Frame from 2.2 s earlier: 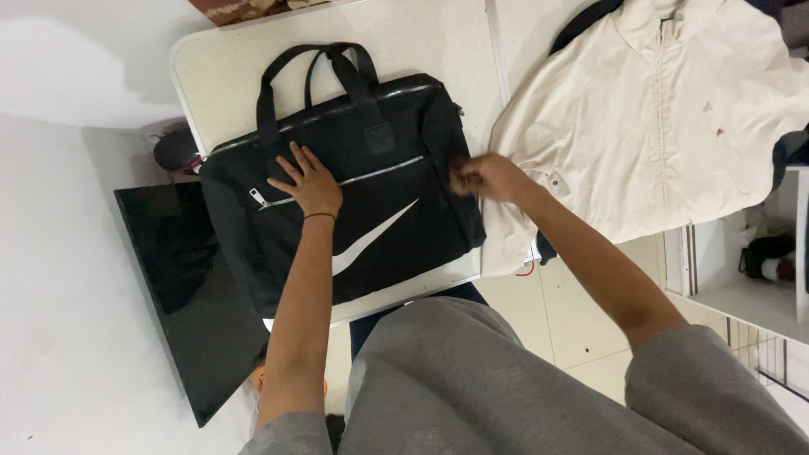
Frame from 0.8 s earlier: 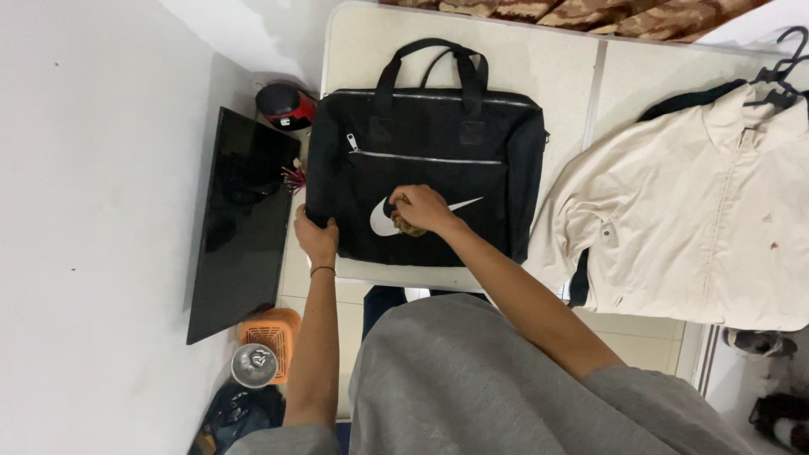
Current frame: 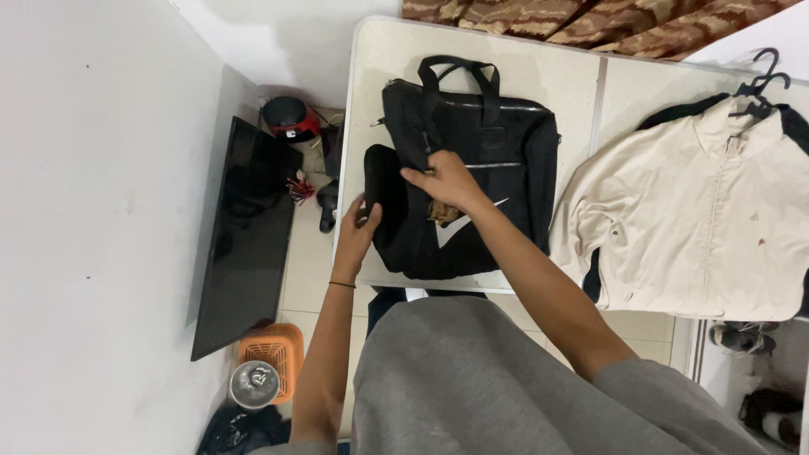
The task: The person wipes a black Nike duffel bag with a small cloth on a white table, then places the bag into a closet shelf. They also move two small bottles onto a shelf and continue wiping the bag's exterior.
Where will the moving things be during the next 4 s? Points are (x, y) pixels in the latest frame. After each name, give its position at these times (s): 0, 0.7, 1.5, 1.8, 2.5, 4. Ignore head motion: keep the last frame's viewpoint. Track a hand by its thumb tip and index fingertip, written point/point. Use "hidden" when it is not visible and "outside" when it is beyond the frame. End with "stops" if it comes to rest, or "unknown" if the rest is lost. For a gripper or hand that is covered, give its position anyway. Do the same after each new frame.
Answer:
black Nike duffel bag: (465, 177) (523, 137) (495, 157) (480, 157) (472, 167) (471, 168)
small brown patterned cloth: (442, 211) (616, 216) (582, 220) (575, 206) (528, 189) (514, 180)
left hand: (380, 205)/(368, 192) (458, 223)/(409, 179) (496, 217)/(485, 192) (460, 203)/(452, 209) (436, 199)/(436, 203) (437, 204)/(435, 202)
right hand: (404, 174)/(428, 183) (630, 149)/(621, 171) (574, 195)/(592, 172) (582, 184)/(590, 175) (526, 208)/(524, 199) (509, 202)/(510, 188)

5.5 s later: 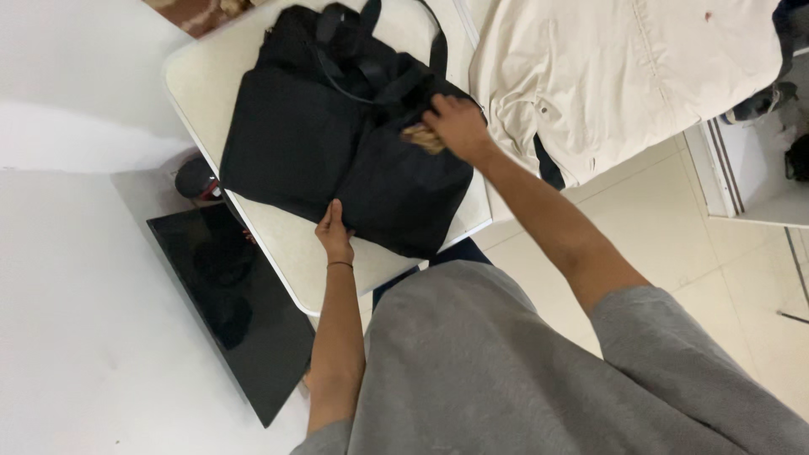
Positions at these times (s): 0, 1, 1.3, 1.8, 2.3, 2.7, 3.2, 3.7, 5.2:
black Nike duffel bag: (351, 136) (357, 133) (365, 137) (379, 129) (374, 149) (343, 164) (341, 164) (343, 159) (349, 149)
small brown patterned cloth: (422, 136) (438, 168) (442, 166) (479, 159) (501, 169) (469, 139) (436, 123) hidden (372, 218)
left hand: (337, 203)/(338, 202) (423, 200)/(417, 192) (417, 207)/(409, 202) (379, 144)/(376, 102) (259, 150)/(242, 134) (228, 200)/(206, 192) (229, 203)/(207, 195) (236, 206)/(210, 199) (319, 269)/(320, 238)
right hand: (439, 125)/(437, 117) (424, 162)/(406, 125) (447, 141)/(440, 132) (476, 128)/(489, 129) (480, 141)/(500, 150) (445, 104)/(462, 101) (464, 165)/(427, 148) (473, 134)/(460, 112) (385, 214)/(379, 183)

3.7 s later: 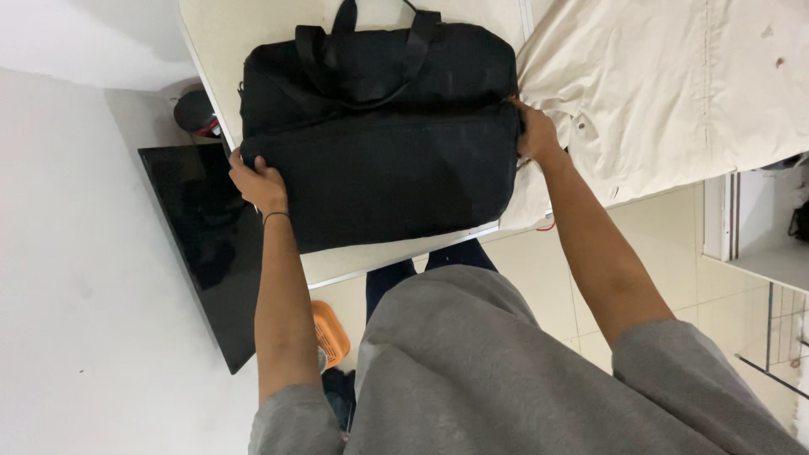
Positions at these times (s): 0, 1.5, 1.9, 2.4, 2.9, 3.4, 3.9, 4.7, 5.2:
black Nike duffel bag: (379, 133) (389, 124) (408, 138) (411, 141) (403, 138) (406, 122) (402, 126) stops
small brown patterned cloth: hidden (397, 201) (364, 239) (453, 191) (434, 194) (425, 184) (447, 170) (480, 160) (443, 144)
left hand: (259, 159)/(235, 147) (332, 241)/(339, 211) (355, 260)/(351, 223) (352, 256)/(351, 227) (372, 239)/(359, 212) (415, 223)/(410, 192) (435, 210)/(435, 179) (429, 218)/(427, 185) (310, 218)/(306, 212)
right hand: (518, 134)/(510, 108) (412, 200)/(412, 166) (375, 243)/(378, 238) (450, 192)/(449, 179) (454, 198)/(451, 197) (439, 201)/(428, 188) (449, 198)/(440, 181) (497, 173)/(495, 169) (444, 154)/(441, 141)

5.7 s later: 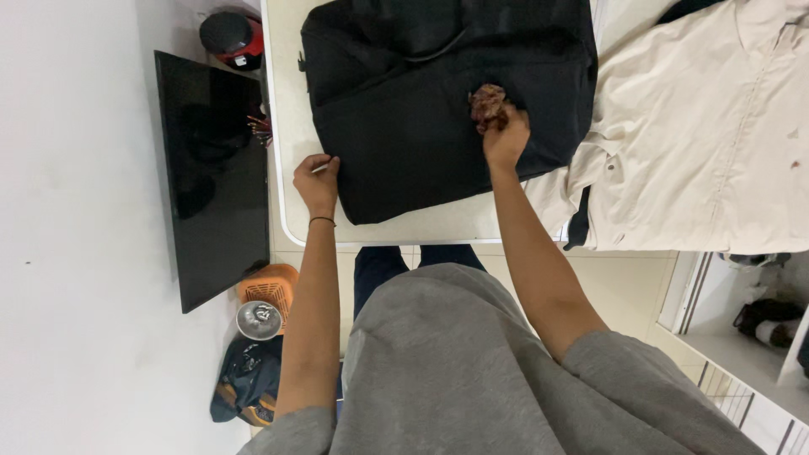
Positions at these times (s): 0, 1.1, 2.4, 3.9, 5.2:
black Nike duffel bag: (445, 101) (445, 95) (458, 87) (450, 73) (439, 79)
small brown patterned cloth: (488, 106) (359, 84) (410, 197) (521, 99) (543, 50)
left hand: (335, 159)/(329, 158) (329, 163)/(323, 160) (415, 167)/(406, 139) (474, 152)/(466, 104) (456, 154)/(455, 99)
right hand: (491, 117)/(494, 103) (371, 114)/(371, 95) (416, 203)/(408, 195) (537, 127)/(531, 114) (554, 63)/(556, 43)

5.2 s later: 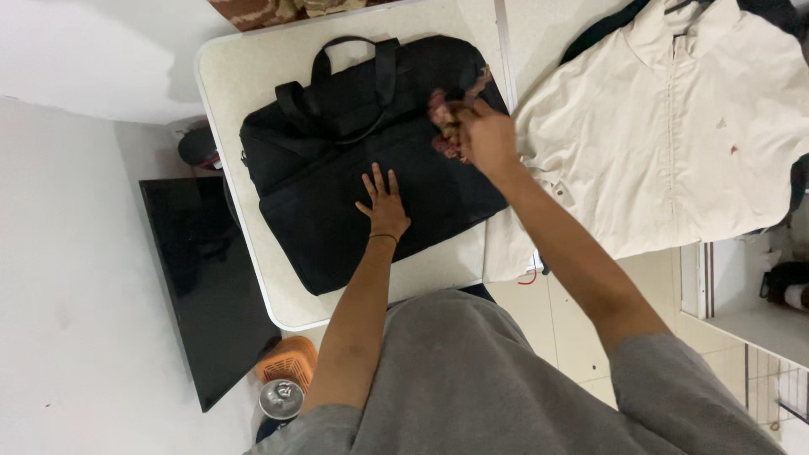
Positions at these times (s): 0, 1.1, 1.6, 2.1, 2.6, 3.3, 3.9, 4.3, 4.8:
small brown patterned cloth: (451, 123) (444, 179) (459, 193) (437, 167) (401, 176) (294, 282) (298, 285) (266, 242) (276, 255)
left hand: (406, 220)/(392, 171) (398, 211)/(391, 170) (393, 212)/(389, 171) (379, 214)/(376, 197) (333, 257)/(329, 247) (291, 275)/(284, 270) (292, 272)/(284, 268) stops
right hand: (465, 132)/(461, 115) (452, 194)/(449, 185) (473, 211)/(462, 198) (451, 196)/(444, 186) (417, 210)/(404, 200) (322, 297)/(318, 295) (322, 284)/(306, 281) (291, 245)/(278, 243) (299, 255)/(286, 258)

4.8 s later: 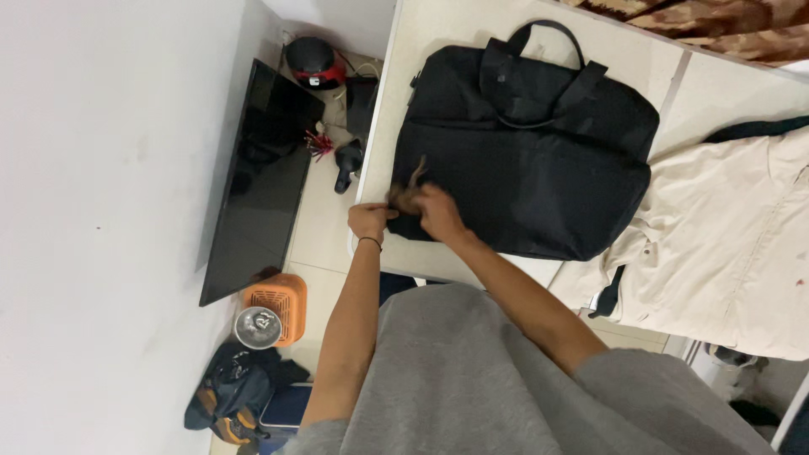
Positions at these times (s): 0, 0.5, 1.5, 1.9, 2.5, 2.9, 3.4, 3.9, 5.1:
black Nike duffel bag: (523, 152) (522, 152) (535, 176) (542, 202) (543, 203) (503, 214) (512, 191) (589, 190) (570, 174)
small brown patterned cloth: (406, 193) (596, 141) (591, 278) (584, 324) (465, 213) (615, 184) (646, 261) (726, 219) (604, 267)
left hand: (395, 215)/(386, 206) (429, 173)/(422, 120) (422, 262)/(420, 270) (440, 288)/(428, 289) (436, 277)/(430, 261) (411, 269)/(369, 241) (446, 201)/(443, 183) (528, 212)/(505, 152) (505, 173)/(486, 175)
right hand: (427, 203)/(415, 200) (589, 165)/(596, 141) (586, 287)/(592, 274) (574, 303)/(571, 280) (429, 167)/(454, 161) (555, 105)/(559, 119) (636, 289)/(625, 260) (674, 272)/(714, 195) (618, 238)/(615, 235)

